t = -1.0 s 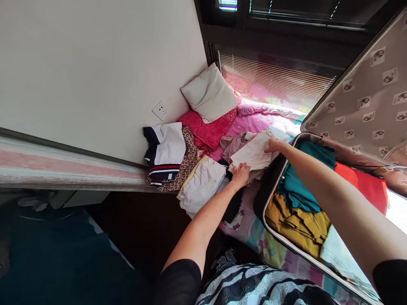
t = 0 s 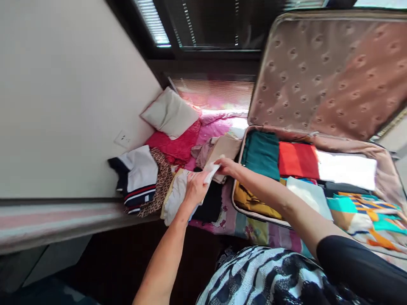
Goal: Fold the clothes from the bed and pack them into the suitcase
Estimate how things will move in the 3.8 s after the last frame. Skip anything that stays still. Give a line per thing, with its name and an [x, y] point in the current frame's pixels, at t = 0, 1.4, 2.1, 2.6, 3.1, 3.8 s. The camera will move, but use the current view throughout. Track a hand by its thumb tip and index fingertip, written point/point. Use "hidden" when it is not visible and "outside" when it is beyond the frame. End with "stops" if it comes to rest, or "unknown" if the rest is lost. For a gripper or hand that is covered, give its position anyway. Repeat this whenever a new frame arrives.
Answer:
white folded cloth: [211, 172] [339, 166] [346, 166] stops
pale beige folded cloth: [226, 150] [226, 150] [226, 150] [223, 152] [221, 152] [223, 160]
left hand: [204, 182]/[212, 175] [319, 170]/[326, 166] [250, 163]/[247, 158] [221, 174]/[222, 166] [222, 175]/[224, 169] [220, 170]/[214, 164]
right hand: [210, 158]/[211, 159] [357, 181]/[360, 174] [319, 160]/[324, 145] unknown

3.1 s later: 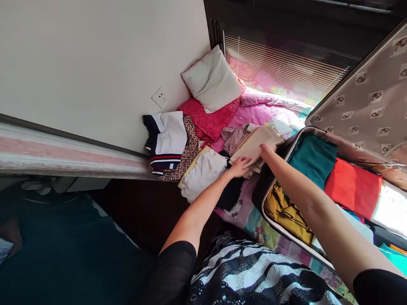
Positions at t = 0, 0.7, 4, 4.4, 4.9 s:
pale beige folded cloth: [256, 144] [255, 154] outside stops
left hand: [248, 168]/[251, 163] [247, 163]/[241, 154] [241, 182]/[240, 174] [251, 167]/[246, 155] [247, 168]/[247, 168]
right hand: [257, 140]/[261, 138] [258, 143]/[255, 141] [302, 206]/[296, 193] [264, 154]/[263, 146] [254, 141]/[252, 140]

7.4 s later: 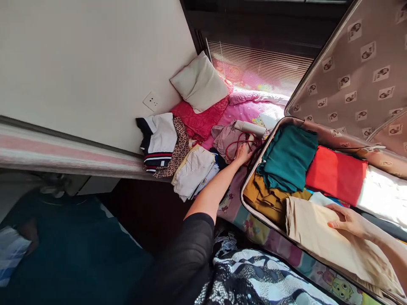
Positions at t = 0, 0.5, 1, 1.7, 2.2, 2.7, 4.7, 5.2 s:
tan folded trousers: [334, 239] [330, 239] [328, 231] [328, 231] [328, 231] [328, 231] outside outside
silver hair dryer with red cord: hidden [249, 129] [270, 128] [351, 123] [393, 200] [387, 205] [370, 200] [370, 200]
right hand: [325, 220]/[322, 214] [322, 218]/[319, 213] [318, 208]/[316, 195] [376, 169]/[366, 131] [400, 228]/[403, 211] [391, 233]/[398, 224] [406, 266]/outside [345, 224]/[345, 203]

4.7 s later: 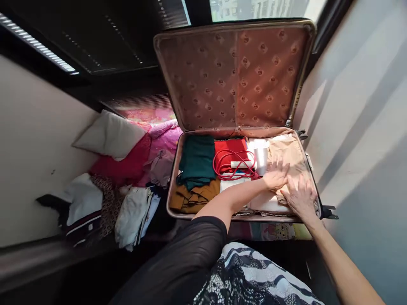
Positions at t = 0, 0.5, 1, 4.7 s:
pale yellow folded garment: hidden hidden [117, 213] [139, 212]
left hand: [286, 178]/[289, 165] [152, 193]/[151, 185] [153, 219]/[144, 212] [129, 229]/[127, 232]
right hand: [281, 191]/[283, 179] [239, 186]/[238, 172] [159, 177]/[164, 172] unknown

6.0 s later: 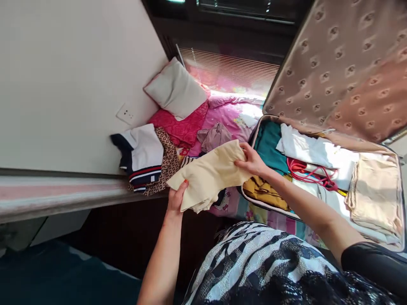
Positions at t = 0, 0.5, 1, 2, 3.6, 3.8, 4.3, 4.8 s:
pale yellow folded garment: [210, 175] [302, 152] [307, 148] [303, 146] stops
brown and white striped garment: [188, 161] [188, 161] [188, 161] [188, 161] [193, 195] [213, 182] [311, 190] [325, 190]
right hand: [233, 164]/[235, 151] [334, 155]/[345, 147] [319, 154]/[327, 143] [242, 155]/[240, 149] unknown

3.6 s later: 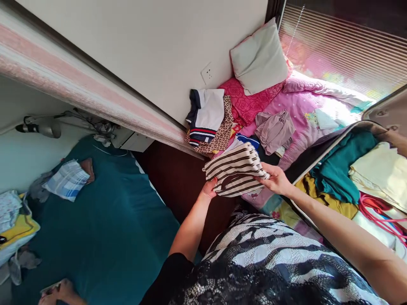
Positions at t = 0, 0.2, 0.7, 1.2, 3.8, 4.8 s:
brown and white striped garment: [235, 170] [268, 168] [390, 239] [404, 250] [402, 242] [402, 242]
white shirt with blue trim: [242, 142] [242, 142] [242, 142] [242, 142] [285, 174] [318, 186]
left hand: [220, 176]/[221, 175] [238, 170]/[239, 164] [370, 218]/[356, 209] [393, 230]/[373, 214] [264, 184]/[268, 168] [308, 211]/[316, 182]

